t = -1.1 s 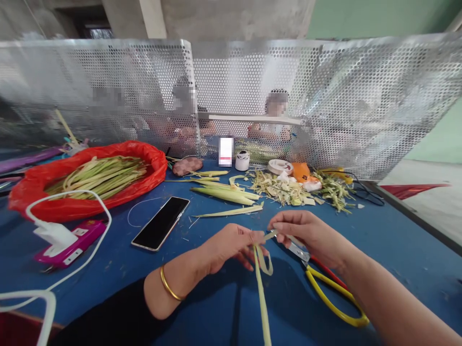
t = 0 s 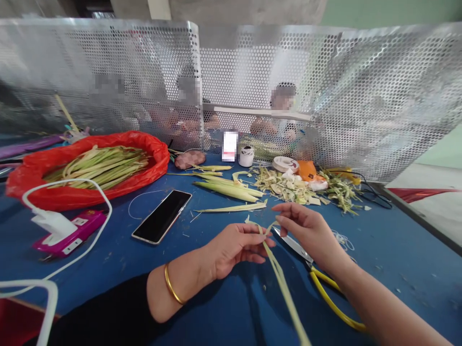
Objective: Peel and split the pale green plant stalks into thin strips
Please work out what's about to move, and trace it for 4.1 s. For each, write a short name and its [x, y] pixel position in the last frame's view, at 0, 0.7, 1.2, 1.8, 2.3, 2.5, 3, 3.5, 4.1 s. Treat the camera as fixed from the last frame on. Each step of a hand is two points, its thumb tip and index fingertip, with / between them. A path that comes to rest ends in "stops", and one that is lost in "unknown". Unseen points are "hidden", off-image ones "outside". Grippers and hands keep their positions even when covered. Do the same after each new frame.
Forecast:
pale green split leaf strip: [266, 244] [270, 227] [265, 225] [256, 222] [264, 233] [266, 238] [251, 230] [249, 225] [247, 225]
left hand: [268, 236]/[271, 235] [264, 233]/[269, 229] [263, 228]/[273, 234] [260, 225]/[263, 224] [269, 236]/[272, 241] [273, 244]/[275, 249] [260, 221]/[263, 231] [254, 216]/[259, 224] [252, 217]/[256, 223]
right hand: [275, 216]/[272, 211] [271, 224]/[262, 229] [276, 222]/[270, 226] [266, 242]/[258, 240] [275, 213]/[273, 214] [274, 216]/[272, 222] [250, 274]/[245, 268] [251, 266]/[246, 269] [258, 265]/[250, 264]

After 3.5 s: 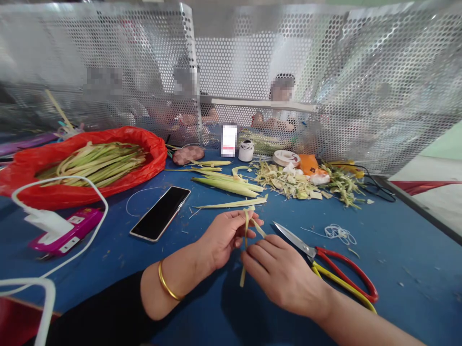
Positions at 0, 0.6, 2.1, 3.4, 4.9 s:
pale green split leaf strip: [248, 221] [246, 221] [253, 221] [259, 222] [259, 219]
left hand: [254, 212]/[259, 219] [251, 213]/[256, 219] [253, 217]/[261, 221] [260, 215]/[262, 222] [263, 218]/[266, 220]
right hand: [251, 263]/[246, 265] [258, 262]/[250, 261] [261, 243]/[252, 239] [263, 226]/[261, 218] [260, 248]/[250, 236]

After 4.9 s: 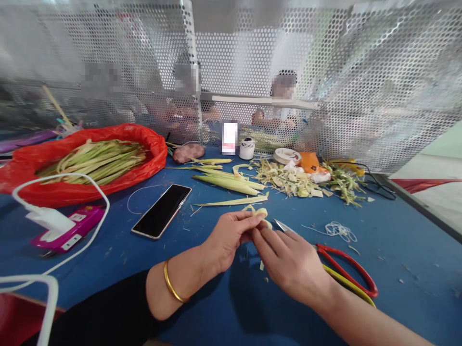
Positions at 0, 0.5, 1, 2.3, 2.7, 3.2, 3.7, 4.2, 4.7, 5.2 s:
pale green split leaf strip: [261, 216] [255, 214] [247, 216] [264, 237] [250, 228] [251, 223] [261, 223] [268, 231] [264, 230] [258, 228]
left hand: [265, 215]/[267, 217] [263, 210]/[263, 210] [255, 201]/[259, 205] [280, 240]/[278, 254] [264, 218]/[266, 223] [262, 214]/[263, 219] [262, 214]/[265, 217] [265, 221]/[273, 225] [265, 215]/[266, 222] [261, 216]/[265, 221]
right hand: [262, 245]/[251, 233] [264, 225]/[268, 237] [268, 223]/[274, 237] [266, 224]/[266, 229] [253, 265]/[244, 259] [250, 262]/[237, 251] [272, 215]/[272, 220] [261, 221]/[266, 234] [266, 230]/[257, 226] [272, 231]/[260, 232]

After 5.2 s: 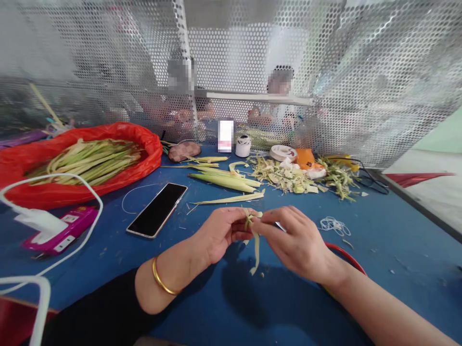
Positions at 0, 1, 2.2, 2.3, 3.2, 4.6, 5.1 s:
pale green split leaf strip: [253, 224] [264, 223] [264, 236] [262, 230] [263, 228] [264, 231] [264, 232]
left hand: [255, 212]/[260, 217] [265, 222]/[264, 224] [268, 224]/[261, 221] [263, 219]/[257, 216] [260, 219]/[255, 218] [263, 224]/[257, 222] [264, 228]/[261, 223]
right hand: [266, 227]/[254, 229] [266, 213]/[269, 222] [270, 207]/[271, 215] [269, 205]/[265, 214] [270, 222]/[268, 218] [266, 225]/[274, 239] [263, 222]/[269, 226]

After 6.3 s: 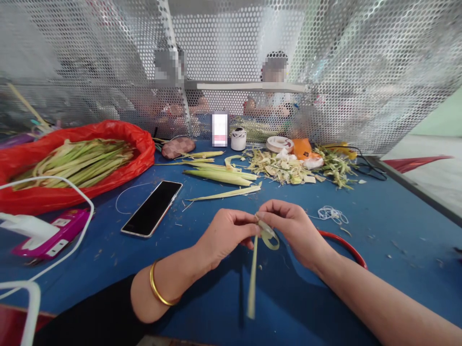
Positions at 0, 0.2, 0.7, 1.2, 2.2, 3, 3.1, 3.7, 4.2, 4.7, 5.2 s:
pale green split leaf strip: [263, 233] [262, 231] [264, 239] [266, 235] [248, 211] [258, 226] [258, 226] [268, 236] [264, 244] [251, 221] [254, 221]
left hand: [264, 229]/[267, 230] [261, 227]/[260, 219] [261, 236]/[269, 237] [265, 236]/[270, 231] [246, 210]/[252, 205] [260, 223]/[263, 224] [259, 223]/[262, 224] [270, 236]/[275, 243] [273, 225]/[271, 249] [258, 208]/[257, 221] [256, 208]/[254, 221]
right hand: [256, 213]/[261, 221] [259, 212]/[263, 220] [258, 212]/[263, 220] [276, 194]/[276, 203] [268, 202]/[263, 208] [285, 184]/[277, 187] [281, 188]/[277, 191] [263, 203]/[268, 212] [251, 214]/[257, 222] [257, 218]/[250, 218] [267, 209]/[257, 212]

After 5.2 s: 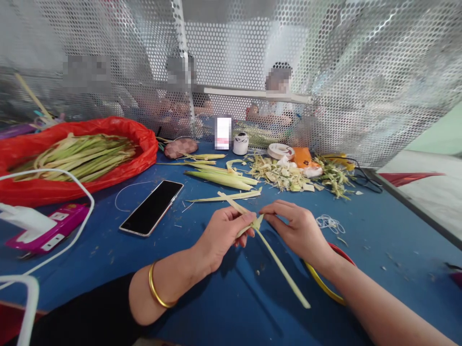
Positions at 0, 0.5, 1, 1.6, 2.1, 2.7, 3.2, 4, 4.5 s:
pale green split leaf strip: [255, 225] [254, 225] [252, 225] [249, 223] [254, 227] [254, 226] [249, 211] stops
left hand: [258, 213]/[255, 225] [256, 212]/[251, 219] [254, 208]/[249, 217] [250, 206]/[247, 214] [259, 208]/[254, 223] [267, 223]/[264, 230] [263, 215]/[258, 211] [257, 210]/[255, 212] [251, 201]/[255, 207]
right hand: [268, 214]/[258, 216] [252, 224]/[254, 223] [254, 223]/[256, 221] [254, 220]/[255, 219] [256, 217]/[258, 228] [267, 209]/[263, 212] [247, 227]/[250, 242] [250, 239]/[253, 256] [267, 215]/[265, 214]

